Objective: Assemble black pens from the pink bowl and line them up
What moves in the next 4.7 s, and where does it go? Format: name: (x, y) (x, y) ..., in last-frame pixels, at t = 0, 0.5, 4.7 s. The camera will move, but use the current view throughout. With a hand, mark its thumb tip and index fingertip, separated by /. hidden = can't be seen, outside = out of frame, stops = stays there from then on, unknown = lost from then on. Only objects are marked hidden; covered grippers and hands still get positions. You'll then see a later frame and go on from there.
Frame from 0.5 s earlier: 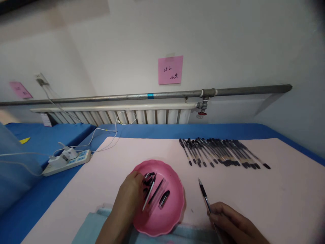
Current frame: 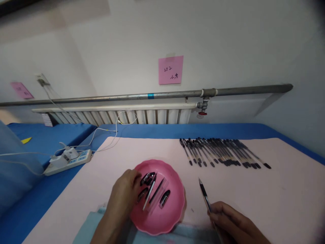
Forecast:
black gel pen: hidden (211, 211) (200, 222)
left hand: (138, 177)/(143, 180) (139, 178)/(142, 184) (186, 214)/(186, 209)

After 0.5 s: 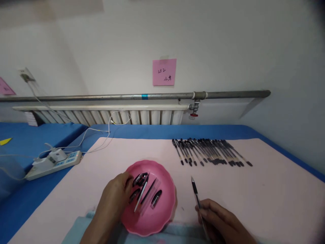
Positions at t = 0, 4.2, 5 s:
black gel pen: (200, 208) (189, 220) (177, 168)
clear and black pen cap: hidden (168, 205) (170, 160)
left hand: (131, 179)/(134, 185) (175, 212)/(175, 207) (164, 188)/(163, 177)

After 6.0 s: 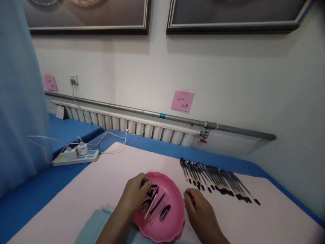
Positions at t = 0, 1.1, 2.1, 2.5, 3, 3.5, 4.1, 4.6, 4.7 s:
clear pen barrel: (158, 207) (158, 207) (158, 207) (156, 199) (171, 195) (176, 195) (167, 202) stops
black ink refill: hidden (165, 200) (165, 200) (163, 198) (180, 194) (168, 176) (161, 172) (162, 173) (164, 175)
left hand: (148, 180)/(150, 184) (151, 193)/(150, 197) (163, 202)/(158, 205) (159, 202)/(156, 205) (174, 203)/(171, 207) (166, 183)/(163, 184) (157, 173)/(155, 173) (158, 174)/(155, 173) (160, 177)/(158, 177)
right hand: (186, 191)/(185, 193) (185, 196)/(183, 202) (185, 197)/(183, 202) (185, 197)/(184, 202) (177, 202)/(173, 199) (179, 201)/(177, 208) (172, 211)/(170, 218) (172, 212)/(172, 220) (172, 212)/(172, 220)

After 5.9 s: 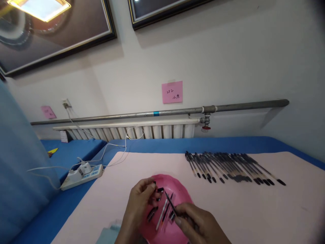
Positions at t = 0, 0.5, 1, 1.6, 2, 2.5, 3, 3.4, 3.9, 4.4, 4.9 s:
clear pen barrel: (174, 209) (174, 209) (174, 208) (177, 203) (179, 203) (188, 195) (201, 193) (197, 194) (196, 195) (189, 197) (186, 201)
black ink refill: (171, 204) (171, 204) (172, 204) (176, 201) (177, 201) (187, 192) (200, 189) (197, 190) (195, 192) (186, 196) (184, 200)
black rubber pen grip: (154, 184) (160, 189) (164, 189) (168, 191) (172, 193) (182, 182) (198, 174) (194, 176) (192, 178) (178, 191) (175, 196)
left hand: (155, 184)/(156, 182) (160, 185)/(159, 183) (164, 187)/(162, 183) (165, 186)/(165, 180) (174, 190)/(175, 194) (152, 179)/(154, 178) (155, 195)/(160, 196) (163, 194)/(163, 197) (164, 196)/(162, 198) (163, 186)/(163, 184) (167, 192)/(167, 190)

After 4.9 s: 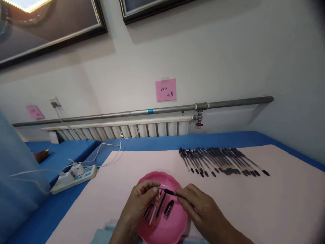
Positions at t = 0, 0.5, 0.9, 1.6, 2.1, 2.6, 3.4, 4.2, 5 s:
clear pen barrel: (180, 196) (175, 194) (173, 198) (170, 197) (171, 200) (171, 198) (183, 189) (169, 208) (171, 206)
black ink refill: (177, 195) (173, 193) (171, 196) (168, 195) (169, 198) (169, 197) (182, 187) (167, 206) (169, 204)
black rubber pen grip: (169, 192) (164, 188) (163, 190) (158, 187) (159, 189) (160, 189) (176, 170) (159, 196) (164, 194)
small silver pen tip: (159, 187) (158, 186) (158, 185) (153, 183) (154, 185) (155, 185) (173, 163) (154, 190) (160, 187)
clear and black pen cap: (148, 211) (148, 211) (148, 211) (148, 211) (148, 211) (148, 211) hidden (145, 182) (160, 187)
left hand: (161, 188)/(161, 186) (159, 184)/(158, 183) (160, 183)/(159, 186) (154, 180)/(153, 185) (155, 182)/(154, 186) (156, 181)/(156, 186) (151, 199)/(153, 202) (144, 180)/(144, 177) (160, 185)/(158, 181)
right hand: (180, 196)/(173, 194) (177, 197)/(169, 194) (172, 197)/(168, 199) (174, 199)/(172, 205) (172, 203)/(172, 204) (173, 201)/(174, 208) (181, 183)/(184, 195) (171, 212)/(174, 223) (173, 209)/(174, 217)

